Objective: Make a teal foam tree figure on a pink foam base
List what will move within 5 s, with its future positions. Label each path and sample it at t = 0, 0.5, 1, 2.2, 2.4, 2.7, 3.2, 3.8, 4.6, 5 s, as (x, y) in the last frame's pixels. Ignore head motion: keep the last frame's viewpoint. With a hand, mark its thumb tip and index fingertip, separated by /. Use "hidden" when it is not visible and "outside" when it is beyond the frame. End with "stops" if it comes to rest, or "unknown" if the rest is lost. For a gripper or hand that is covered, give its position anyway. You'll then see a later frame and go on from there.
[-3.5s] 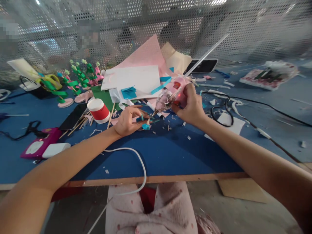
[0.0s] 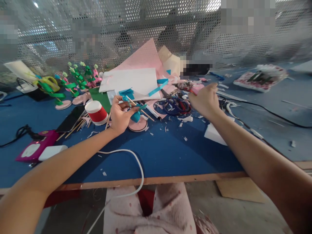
pink hot glue gun: (195, 89) (192, 94) (198, 98) stops
left hand: (141, 107)/(127, 102) (145, 110)/(131, 106) (144, 109)/(131, 103) (140, 106)/(128, 99) (139, 105)/(128, 99) (139, 105)/(128, 99) (141, 108)/(131, 97) (141, 108)/(133, 95) stops
right hand: (189, 94)/(201, 88) (179, 92)/(188, 87) (149, 124)/(154, 123) (154, 121)/(159, 123) stops

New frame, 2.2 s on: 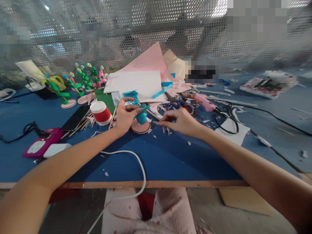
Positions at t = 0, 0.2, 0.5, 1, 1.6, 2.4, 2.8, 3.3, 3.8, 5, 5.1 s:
left hand: (144, 108)/(133, 100) (144, 107)/(132, 100) (144, 107)/(133, 100) (145, 109)/(135, 99) (146, 110)/(137, 97) (145, 109)/(137, 97) (145, 110)/(137, 97) (142, 106)/(135, 96) (128, 100)/(129, 101) (143, 108)/(138, 98) (143, 108)/(139, 99)

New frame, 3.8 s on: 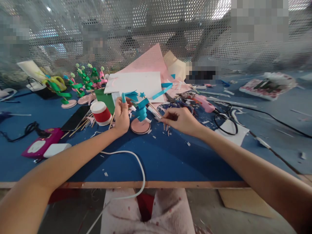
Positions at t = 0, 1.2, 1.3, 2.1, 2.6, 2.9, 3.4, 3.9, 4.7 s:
left hand: (128, 100)/(129, 102) (143, 108)/(138, 99) stops
right hand: (159, 121)/(166, 123) (155, 125)/(163, 128) (155, 125)/(163, 128) (157, 122)/(161, 127) (156, 119)/(158, 123) (153, 123)/(157, 123) (155, 122)/(155, 124) (155, 122)/(158, 125) (154, 123)/(160, 122)

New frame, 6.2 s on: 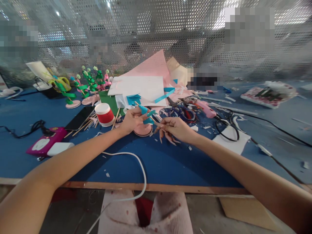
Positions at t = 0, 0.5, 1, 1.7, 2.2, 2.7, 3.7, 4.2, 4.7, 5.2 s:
left hand: (151, 116)/(148, 115) (152, 117)/(149, 117) (151, 115)/(147, 116) (152, 117)/(147, 119) (152, 117)/(145, 121) (153, 118)/(147, 121) (153, 120)/(152, 117) (153, 118)/(151, 117) (152, 116)/(153, 116) (153, 115)/(159, 107)
right hand: (157, 125)/(159, 130) (156, 126)/(158, 132) (155, 135)/(159, 127) (153, 133)/(157, 130) (155, 128)/(156, 131) (154, 130)/(157, 131) (157, 123)/(158, 136) (154, 127)/(158, 132) (154, 127)/(157, 132) (153, 127)/(155, 133)

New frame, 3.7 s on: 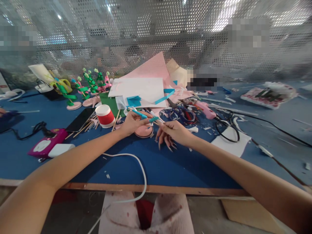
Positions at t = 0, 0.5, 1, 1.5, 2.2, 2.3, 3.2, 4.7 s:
teal foam spiral tree on a wooden stick: (145, 116) (144, 117) (145, 115) (145, 114) (146, 113) (147, 112) (155, 103) (146, 101)
left hand: (153, 121)/(152, 119) (153, 119)/(151, 119) (152, 118)/(153, 117) (153, 117)/(159, 108) (155, 120)/(154, 105) (154, 121)/(153, 107) (147, 114)/(142, 98) (156, 119)/(157, 115)
right hand: (157, 124)/(159, 137) (154, 128)/(158, 134) (154, 128)/(157, 133) (153, 129)/(155, 134) (155, 124)/(157, 132) (156, 124)/(158, 131) (159, 119)/(157, 126) (146, 121)/(147, 120)

